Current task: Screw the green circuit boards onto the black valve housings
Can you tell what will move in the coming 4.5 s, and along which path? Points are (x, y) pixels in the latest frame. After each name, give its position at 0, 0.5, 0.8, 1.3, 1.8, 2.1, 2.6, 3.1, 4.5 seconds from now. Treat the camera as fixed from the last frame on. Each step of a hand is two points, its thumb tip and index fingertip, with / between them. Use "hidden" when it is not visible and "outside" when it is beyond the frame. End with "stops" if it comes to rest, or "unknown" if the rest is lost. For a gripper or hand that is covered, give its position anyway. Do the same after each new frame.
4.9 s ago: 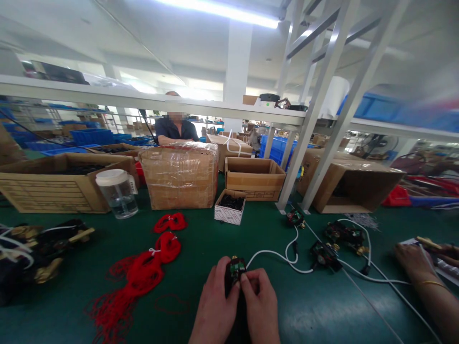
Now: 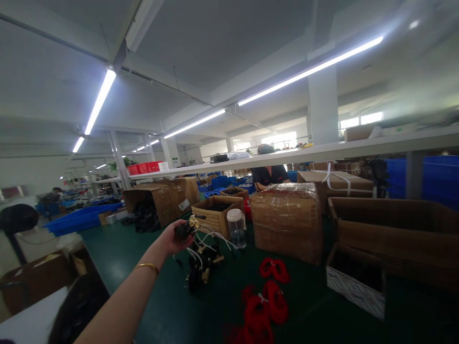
black valve housing with green board and white cable: (184, 230) (192, 210) (256, 240) outside outside outside outside outside outside
left hand: (189, 221)/(193, 225) (192, 199)/(199, 198) (254, 237)/(250, 224) outside outside outside outside outside outside

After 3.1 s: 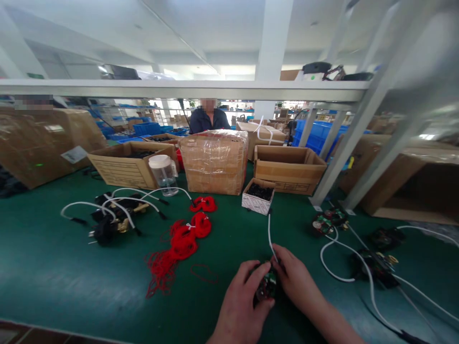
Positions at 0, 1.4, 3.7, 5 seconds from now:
thin red wire: (205, 272) hidden (272, 325) hidden
left hand: (263, 306)/(271, 267) (214, 271)/(219, 259) unknown
right hand: (276, 260)/(268, 249) (285, 268)/(279, 253) (286, 334)/(280, 334) (281, 277)/(278, 281)

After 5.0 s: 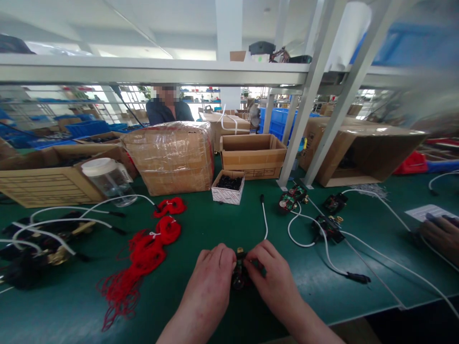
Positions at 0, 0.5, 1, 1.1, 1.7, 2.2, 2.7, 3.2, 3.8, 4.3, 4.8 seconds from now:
left hand: (228, 262)/(234, 269) (229, 257)/(236, 265) (226, 265)/(235, 258) (227, 266)/(236, 258) (235, 256)/(242, 260) (235, 255)/(242, 261) (228, 261)/(237, 262) (235, 264)/(240, 270) (238, 257)/(242, 263) (238, 255)/(243, 263) (239, 253)/(243, 261)
right hand: (250, 261)/(247, 267) (250, 259)/(246, 262) (249, 257)/(244, 258) (248, 256)/(245, 259) (248, 254)/(246, 259) (252, 257)/(248, 256) (253, 267)/(250, 266) (253, 267)/(250, 267) (252, 261)/(247, 263) (250, 261)/(246, 259) (249, 260)/(246, 258)

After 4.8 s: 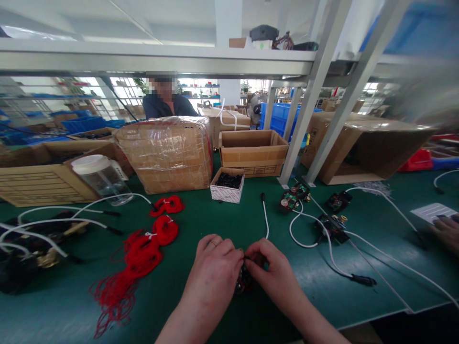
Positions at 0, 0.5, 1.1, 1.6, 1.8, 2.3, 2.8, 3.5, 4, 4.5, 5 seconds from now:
left hand: (239, 256)/(243, 264) (239, 256)/(244, 265) (233, 259)/(241, 262) (228, 261)/(235, 261) (230, 267)/(236, 260) (228, 272)/(236, 260) (227, 264)/(236, 261) (230, 265)/(236, 263) (228, 268)/(238, 262) (228, 263)/(237, 264) (230, 261)/(237, 261)
right hand: (249, 263)/(246, 261) (250, 259)/(247, 262) (250, 259)/(249, 264) (250, 260)/(249, 263) (249, 259)/(248, 264) (250, 259)/(248, 263) (237, 262)/(232, 267) (241, 261)/(238, 266) (241, 262)/(239, 265) (239, 260)/(239, 264) (243, 263)/(240, 260)

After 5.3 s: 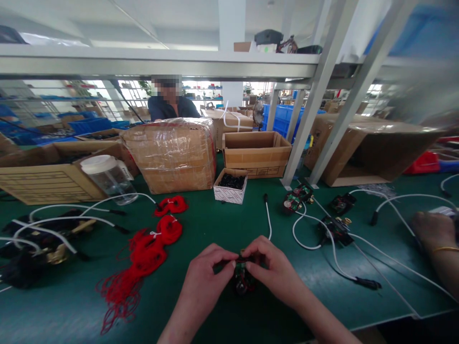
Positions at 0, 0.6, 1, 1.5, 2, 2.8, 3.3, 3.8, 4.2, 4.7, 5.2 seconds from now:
right hand: (249, 265)/(245, 260) (253, 263)/(247, 260) (250, 265)/(246, 259) (253, 263)/(252, 266) (253, 258)/(253, 258) (251, 255)/(251, 259) (253, 259)/(251, 258) (254, 263)/(251, 259) (259, 274)/(250, 259) (262, 284)/(249, 261) (260, 285)/(248, 259)

